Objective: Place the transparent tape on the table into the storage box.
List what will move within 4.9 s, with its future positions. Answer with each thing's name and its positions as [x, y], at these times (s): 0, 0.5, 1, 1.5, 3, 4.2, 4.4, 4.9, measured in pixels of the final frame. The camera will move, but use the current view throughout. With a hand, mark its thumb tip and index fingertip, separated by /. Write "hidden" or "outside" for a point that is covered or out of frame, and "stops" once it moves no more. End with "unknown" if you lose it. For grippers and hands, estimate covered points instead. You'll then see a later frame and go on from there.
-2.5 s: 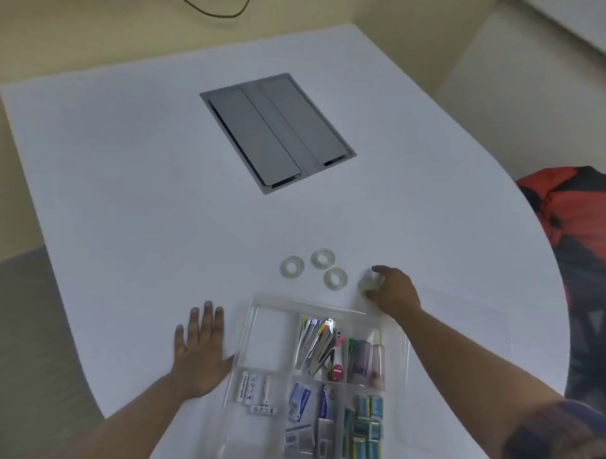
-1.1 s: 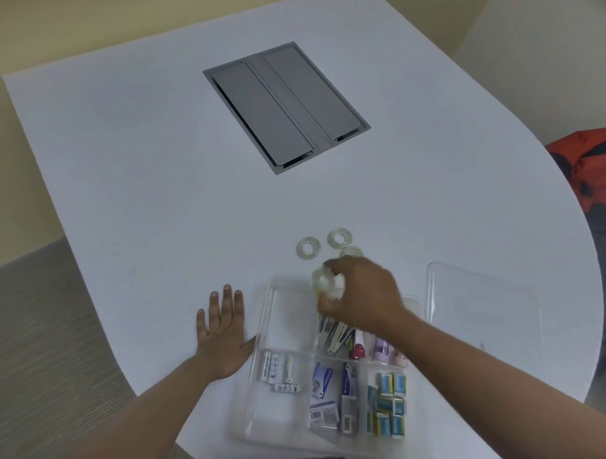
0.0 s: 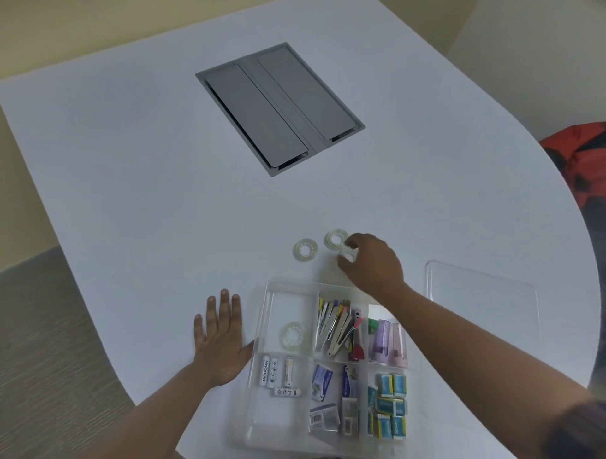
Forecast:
transparent tape roll: [348, 253] [349, 258] [315, 287] [289, 315] stops
transparent tape roll: [305, 250] [305, 250] [305, 250] [305, 250] [309, 250] [299, 306] [299, 304] [300, 298]
left hand: [259, 336]/[230, 297] [260, 336]/[230, 296] [259, 337]/[231, 296] [261, 337]/[231, 296] [314, 259]/[305, 239] [311, 309]/[295, 287] [310, 283]/[301, 273] [341, 252]/[342, 224]
right hand: [339, 256]/[348, 244] [341, 267]/[360, 252] [309, 302]/[317, 271] [290, 325]/[292, 301] [339, 313]/[347, 278] stops

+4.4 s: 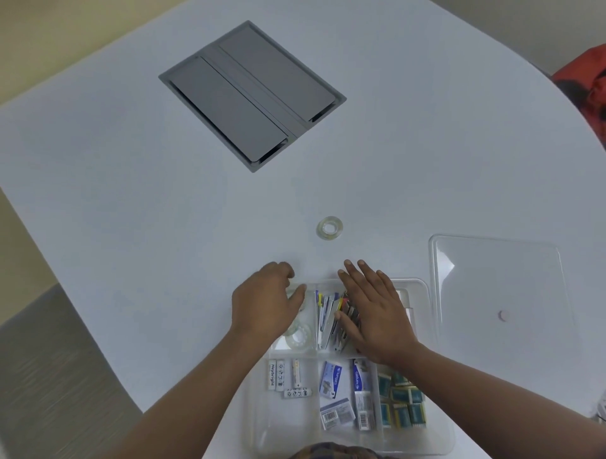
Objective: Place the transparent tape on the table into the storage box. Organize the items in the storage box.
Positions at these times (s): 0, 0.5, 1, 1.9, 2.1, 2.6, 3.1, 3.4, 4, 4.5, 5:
transparent tape roll: [295, 304] [293, 298] [293, 298] [293, 298] [293, 298] [293, 298] [293, 298] [293, 298] [293, 298] [293, 298] [289, 291]
transparent tape roll: [329, 228] [333, 227] [327, 234] [308, 272] [311, 266] [305, 241] [286, 311] [285, 317] [279, 330] [279, 330] hidden
left hand: [302, 282]/[292, 272] [334, 241]/[331, 212] [331, 244]/[328, 217] [302, 268]/[284, 252] [322, 267]/[293, 269] [311, 256]/[297, 252] [291, 329]/[277, 308] [289, 333]/[276, 313] [250, 358]/[223, 316] [256, 358]/[230, 313] [259, 370]/[232, 313]
right hand: [338, 306]/[343, 269] [339, 306]/[342, 269] [338, 306]/[341, 269] [337, 319]/[348, 271] [336, 318]/[348, 270] [335, 311]/[345, 263] [331, 296]/[340, 253] [328, 305]/[327, 276] [304, 328]/[304, 313] [282, 317]/[291, 305] [304, 283]/[308, 283]

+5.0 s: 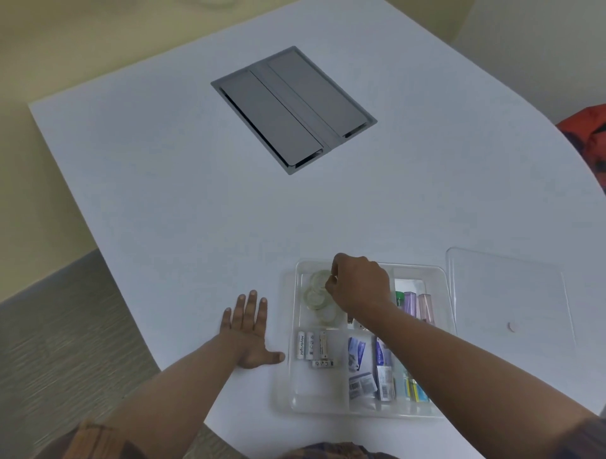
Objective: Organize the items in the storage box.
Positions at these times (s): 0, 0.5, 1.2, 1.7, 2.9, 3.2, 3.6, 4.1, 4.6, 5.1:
transparent tape roll: [322, 280] [320, 279] hidden hidden hidden hidden hidden [316, 289] [312, 289] [311, 289]
right hand: [336, 275]/[339, 275] [323, 295]/[325, 281] [337, 307]/[331, 303] [333, 303]/[325, 299] [343, 306]/[337, 308] [346, 308]/[341, 310] [352, 309]/[345, 315] [316, 297]/[323, 292] [309, 297]/[316, 293] [321, 299]/[319, 301]

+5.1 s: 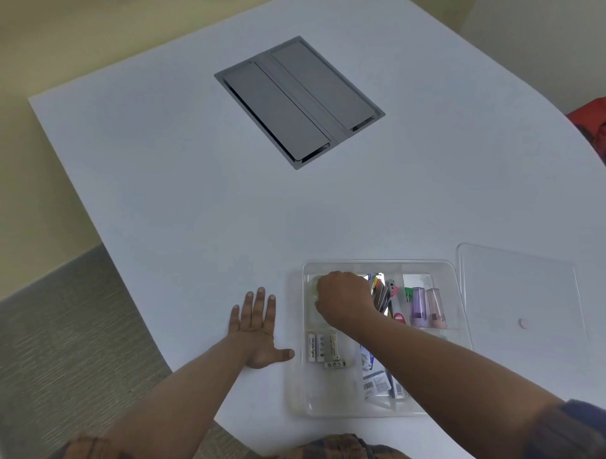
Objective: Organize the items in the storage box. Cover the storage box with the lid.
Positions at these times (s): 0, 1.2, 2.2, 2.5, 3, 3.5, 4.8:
clear plastic lid: [523, 323] [523, 323] [539, 317] outside [494, 284] [402, 312] [376, 323]
left hand: [294, 352]/[269, 296] [291, 330]/[270, 296] [472, 358]/[451, 316] [466, 329]/[439, 284] [392, 255]/[360, 222] [327, 287]/[332, 300] [304, 308]/[302, 329]
right hand: [331, 297]/[329, 298] [482, 368]/[485, 353] [534, 387]/[537, 388] outside outside [507, 296]/[548, 256] [463, 319]/[457, 334]

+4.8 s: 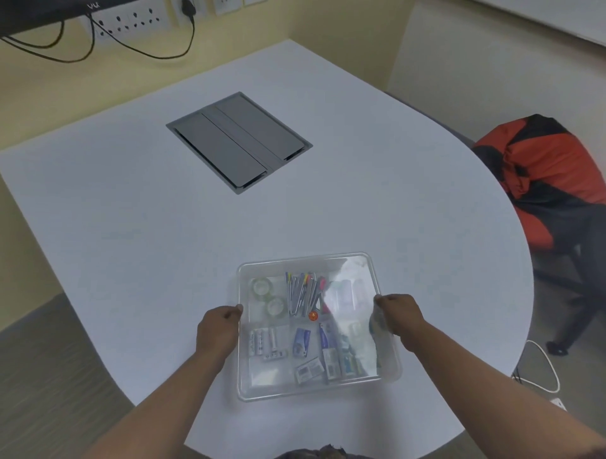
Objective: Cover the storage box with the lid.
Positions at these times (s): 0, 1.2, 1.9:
clear plastic lid: [314, 319] [316, 307] [316, 294]
left hand: [238, 304]/[237, 323] [254, 363]/[253, 266] [263, 305]/[256, 235]
right hand: [377, 299]/[377, 313] [378, 359]/[373, 267] [356, 310]/[374, 242]

